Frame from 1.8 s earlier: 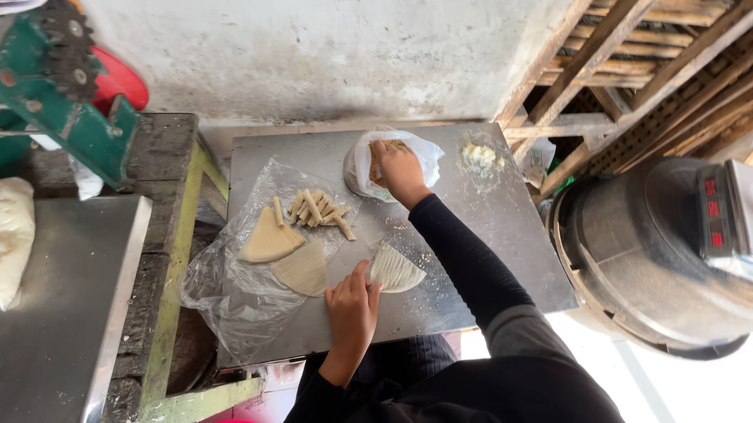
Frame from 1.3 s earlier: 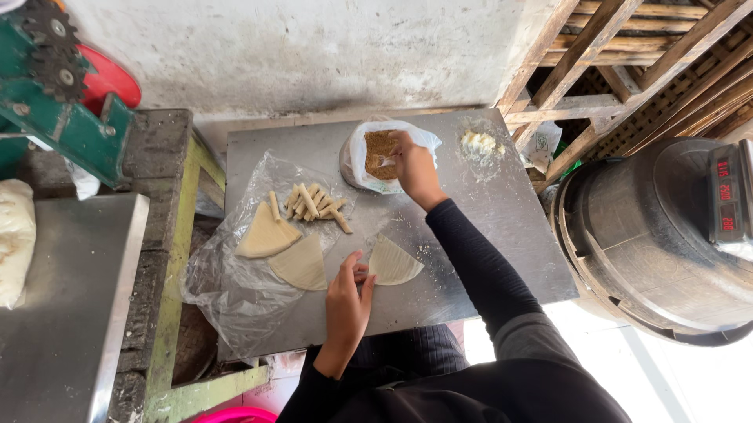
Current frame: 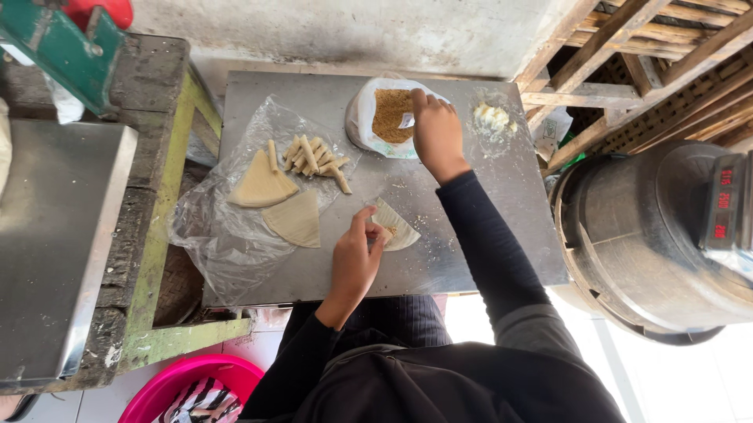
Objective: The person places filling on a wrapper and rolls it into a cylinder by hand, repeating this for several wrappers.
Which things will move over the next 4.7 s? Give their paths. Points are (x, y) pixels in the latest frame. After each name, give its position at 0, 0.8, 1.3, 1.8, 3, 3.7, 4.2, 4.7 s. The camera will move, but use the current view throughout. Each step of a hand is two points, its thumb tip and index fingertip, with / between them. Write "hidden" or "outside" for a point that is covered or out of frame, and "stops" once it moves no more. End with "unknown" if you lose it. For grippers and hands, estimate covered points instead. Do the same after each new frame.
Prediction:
triangular dough wrapper: (394, 228) (392, 223) (390, 219) (389, 218) (385, 218) (387, 213) (384, 205) (355, 162)
small plastic spoon: (406, 121) (386, 130) stops
left hand: (384, 237)/(373, 209) (389, 246)/(390, 217) (386, 232)/(386, 209) (383, 231)/(385, 204) (386, 227)/(383, 205) (375, 214)/(382, 200) (379, 192)/(362, 162) (352, 163)/(341, 142)
right hand: (423, 110)/(417, 97) (409, 234)/(413, 212) (397, 241)/(399, 205) (399, 228)/(395, 196) (397, 221)/(389, 195) (401, 213)/(391, 194) (390, 189)/(397, 163) (423, 188)/(435, 168)

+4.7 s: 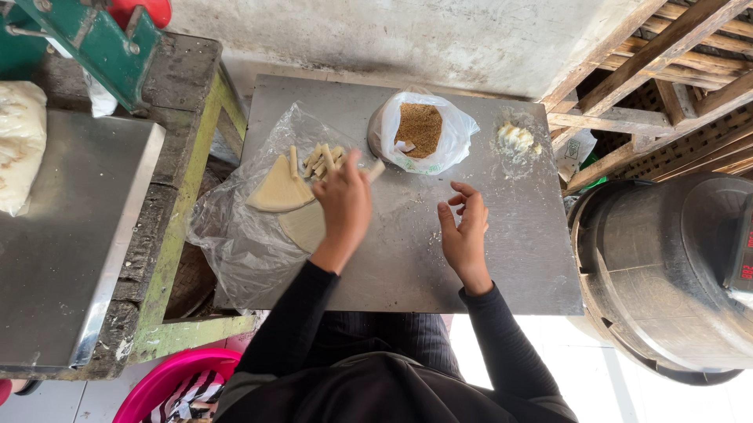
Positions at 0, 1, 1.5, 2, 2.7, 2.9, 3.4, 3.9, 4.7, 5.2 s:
triangular dough wrapper: (301, 227) (380, 236) (435, 248) (416, 249) (402, 247) stops
small plastic spoon: (405, 146) (405, 146) (405, 146) (405, 146) (405, 146) (405, 146) (405, 146) (413, 132) (413, 134) (434, 203)
left hand: (369, 174)/(360, 152) (384, 244)/(370, 204) (440, 243)/(436, 206) (403, 249)/(399, 214) (384, 254)/(377, 231) (383, 252)/(376, 232) (381, 254)/(373, 232) (384, 256)/(374, 233) (382, 255)/(372, 233) (384, 261)/(369, 234)
right hand: (439, 206)/(452, 187) (401, 258)/(415, 222) (537, 182)/(534, 149) (534, 170)/(517, 155) (428, 232)/(411, 216) (453, 182)/(436, 164) (412, 142)/(406, 110) (429, 129)/(421, 102) (422, 130)/(427, 99) (449, 202)/(456, 167)

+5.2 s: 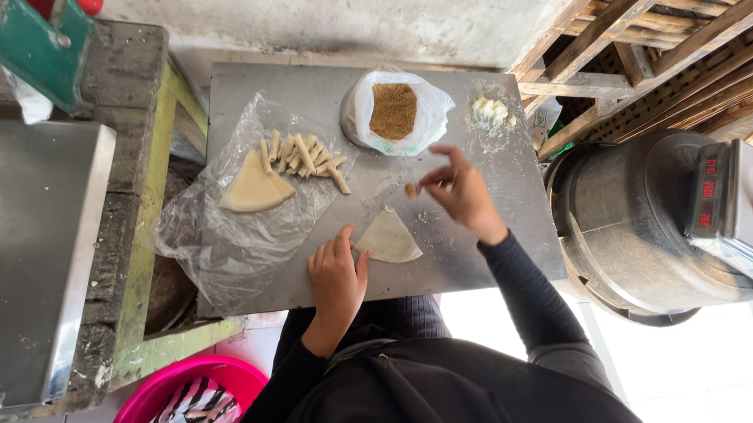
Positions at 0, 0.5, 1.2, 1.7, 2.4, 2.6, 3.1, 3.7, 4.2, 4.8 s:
small plastic spoon: (413, 189) (398, 162) (377, 123) stops
left hand: (368, 253)/(350, 228) (366, 251)/(355, 223) (380, 254)/(376, 227) (385, 252)/(380, 220) (377, 258)/(383, 224) (377, 243)/(380, 218) (382, 236)/(370, 213) (377, 240)/(383, 219) (382, 238)/(386, 216) (386, 241)/(380, 216)
right hand: (428, 186)/(431, 150) (392, 257)/(368, 232) (389, 120)/(411, 78) (415, 255)/(424, 226) (395, 257)/(397, 221) (386, 265)/(394, 218) (391, 239)/(397, 209) (395, 244)/(397, 214) (399, 238)/(393, 210) (396, 239)/(393, 210)

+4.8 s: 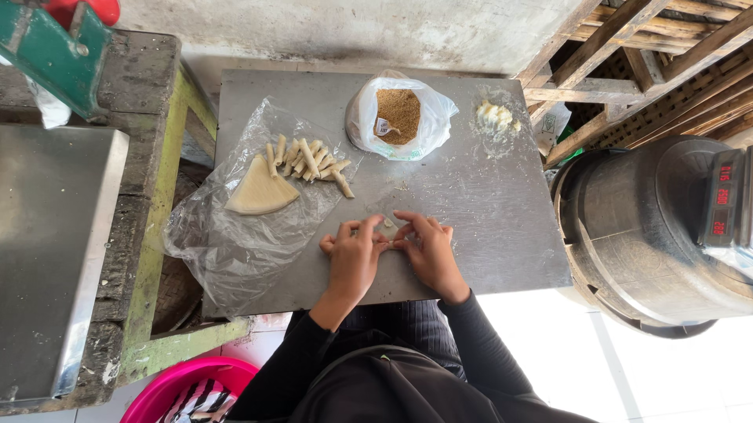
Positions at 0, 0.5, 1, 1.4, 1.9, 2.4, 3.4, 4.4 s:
left hand: (388, 244)/(383, 219) (384, 236)/(373, 213) (384, 229)/(367, 203) (396, 221)/(388, 190) (274, 145)/(238, 125) (218, 200)/(189, 181) (377, 252)/(367, 226) (379, 252)/(365, 226)
right hand: (399, 242)/(396, 214) (393, 235)/(397, 204) (396, 223)/(406, 192) (423, 180)/(436, 162) (462, 203)/(473, 185) (483, 206)/(490, 187) (437, 216)/(410, 206) (421, 215)/(405, 197)

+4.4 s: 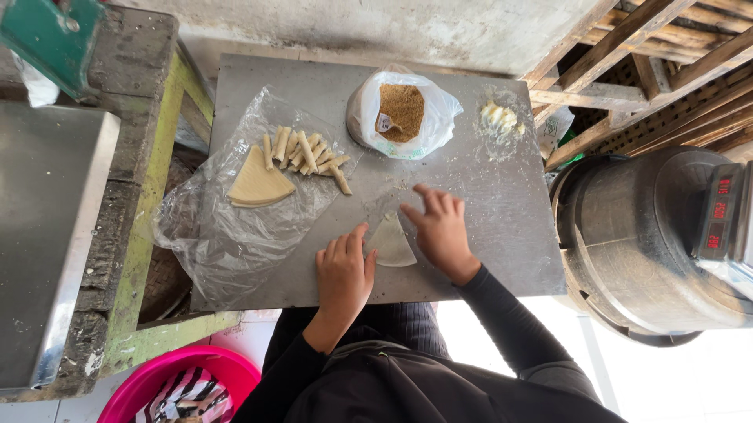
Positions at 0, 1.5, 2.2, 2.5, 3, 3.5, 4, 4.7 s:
small plastic spoon: (386, 123) (407, 123) (396, 125) (391, 126) (384, 127) (380, 117) stops
left hand: (376, 252)/(364, 225) (375, 255)/(364, 227) (374, 251)/(364, 223) (381, 251)/(366, 221) (389, 267)/(388, 235) (381, 256)/(396, 236) (382, 256)/(396, 234) (385, 246)/(392, 218)
right hand: (420, 216)/(405, 197) (419, 119)/(427, 82) (389, 244)/(372, 214) (409, 224)/(391, 207) (412, 112)/(408, 87) (412, 260)/(426, 234) (398, 260)/(412, 230) (398, 248)/(404, 220)

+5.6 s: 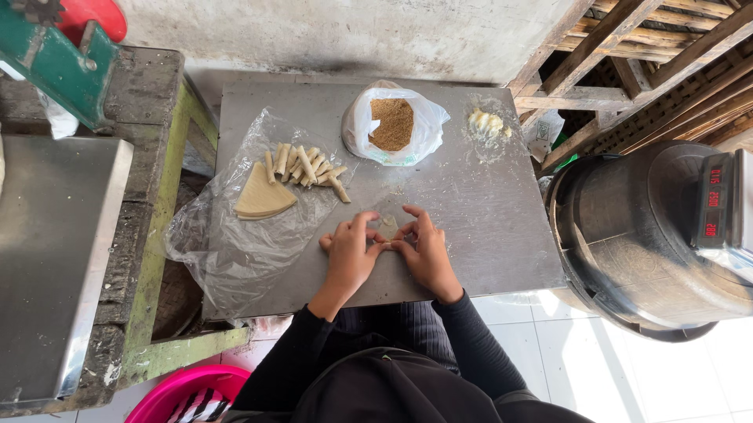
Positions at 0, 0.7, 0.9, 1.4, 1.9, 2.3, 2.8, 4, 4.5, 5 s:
triangular dough wrapper: (388, 233) (390, 238) (390, 236) (390, 237) (391, 218) (369, 196) hidden hidden hidden hidden
left hand: (385, 243)/(376, 216) (387, 244)/(390, 224) (386, 243)/(383, 224) (384, 243)/(385, 225) (385, 205)/(375, 177) (368, 195)/(361, 178) (245, 185)/(211, 171) (417, 263)/(415, 241) (389, 253)/(381, 231) (387, 253)/(377, 231)
right hand: (394, 241)/(404, 209) (401, 242)/(399, 215) (402, 240)/(401, 215) (399, 240)/(398, 217) (394, 200)/(407, 181) (432, 197)/(448, 181) (457, 210)/(470, 193) (500, 147)/(486, 134) (427, 218)/(408, 210) (418, 229)/(398, 207)

